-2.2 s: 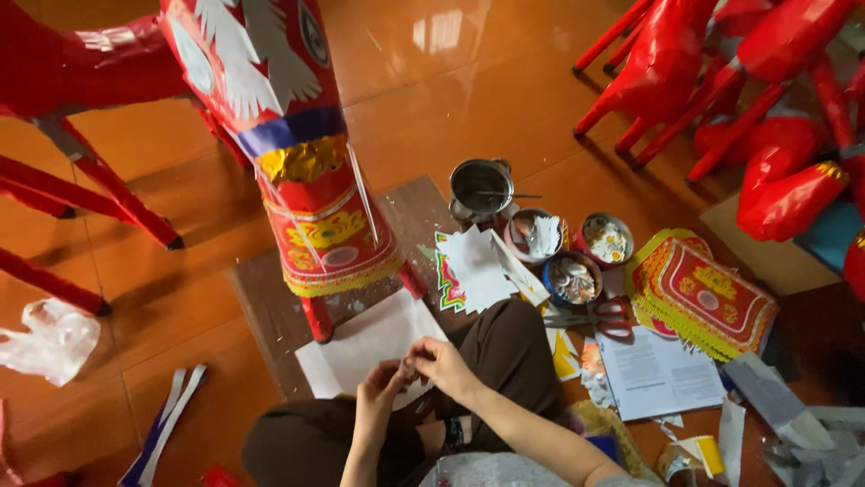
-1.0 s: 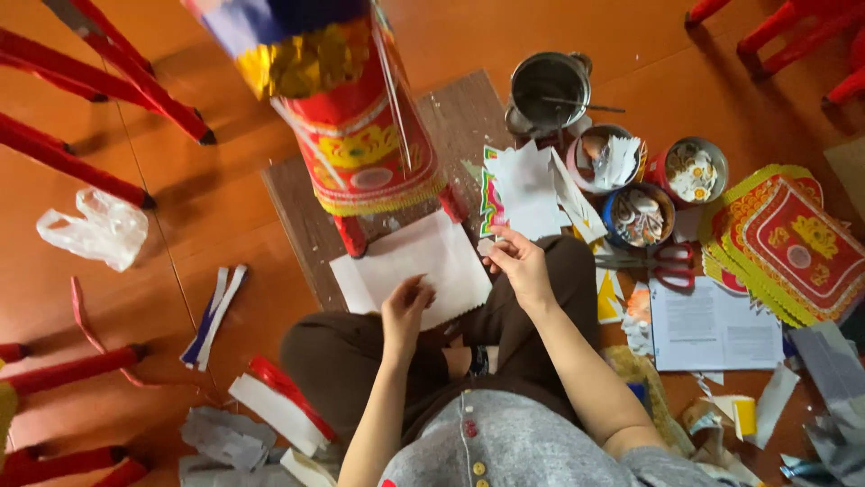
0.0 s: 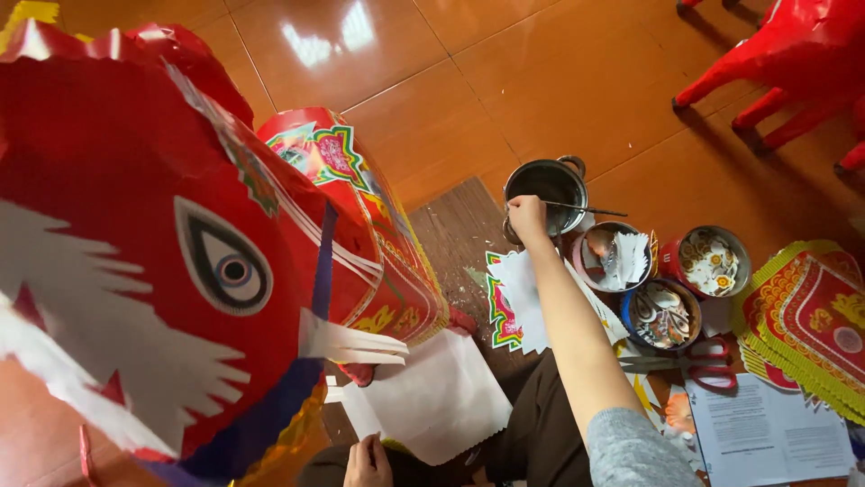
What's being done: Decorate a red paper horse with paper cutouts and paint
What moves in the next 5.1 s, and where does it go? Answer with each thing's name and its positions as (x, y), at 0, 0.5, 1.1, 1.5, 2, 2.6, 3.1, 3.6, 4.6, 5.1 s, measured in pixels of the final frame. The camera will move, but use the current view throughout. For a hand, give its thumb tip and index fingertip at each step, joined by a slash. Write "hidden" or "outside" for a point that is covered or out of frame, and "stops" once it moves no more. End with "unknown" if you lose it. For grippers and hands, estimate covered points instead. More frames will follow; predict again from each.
small round paper cutout: (509, 225) (507, 243) (410, 397) (410, 399) (411, 394) (316, 269) (299, 272) (296, 263) (270, 275) (270, 275)
small round paper cutout: hidden hidden hidden hidden hidden (105, 418) (141, 356) hidden hidden hidden
left hand: (376, 434)/(377, 435) (379, 421)/(374, 411) (417, 412)/(409, 388) (408, 418)/(405, 392) (408, 420)/(404, 395) (124, 432)/(72, 431) (153, 366)/(120, 366) (214, 376)/(142, 355) (332, 430)/(327, 414) (347, 353)/(340, 341)
right hand: (511, 204)/(507, 205) (512, 245)/(507, 239) (418, 435)/(397, 437) (430, 432)/(410, 435) (422, 430)/(411, 431) (318, 318)/(310, 318) (290, 323)/(277, 335) (291, 324)/(270, 309) (484, 248)/(485, 219) (477, 209)/(485, 194)

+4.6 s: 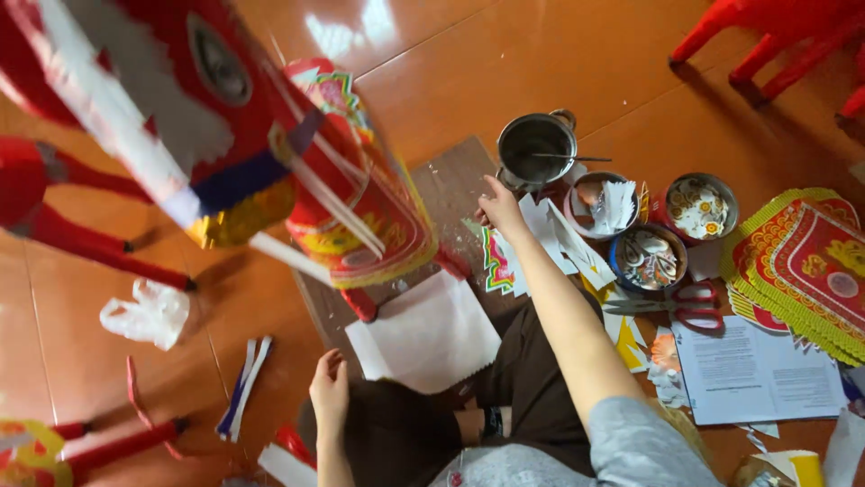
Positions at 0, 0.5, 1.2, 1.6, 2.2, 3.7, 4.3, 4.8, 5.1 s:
left hand: (342, 363)/(339, 350) (359, 304)/(353, 294) (368, 291)/(345, 283) (364, 297)/(354, 281) (357, 295)/(351, 287) (369, 336)/(360, 324) (367, 356)/(367, 355) (377, 338)/(390, 349) (386, 340)/(396, 350)
right hand: (483, 201)/(485, 175) (477, 167)/(486, 154) (334, 72)/(341, 78) (336, 80)/(347, 82) (339, 85)/(344, 97) (469, 307)/(473, 309) (584, 265)/(583, 271) (610, 376)/(604, 368) (642, 354)/(634, 355)

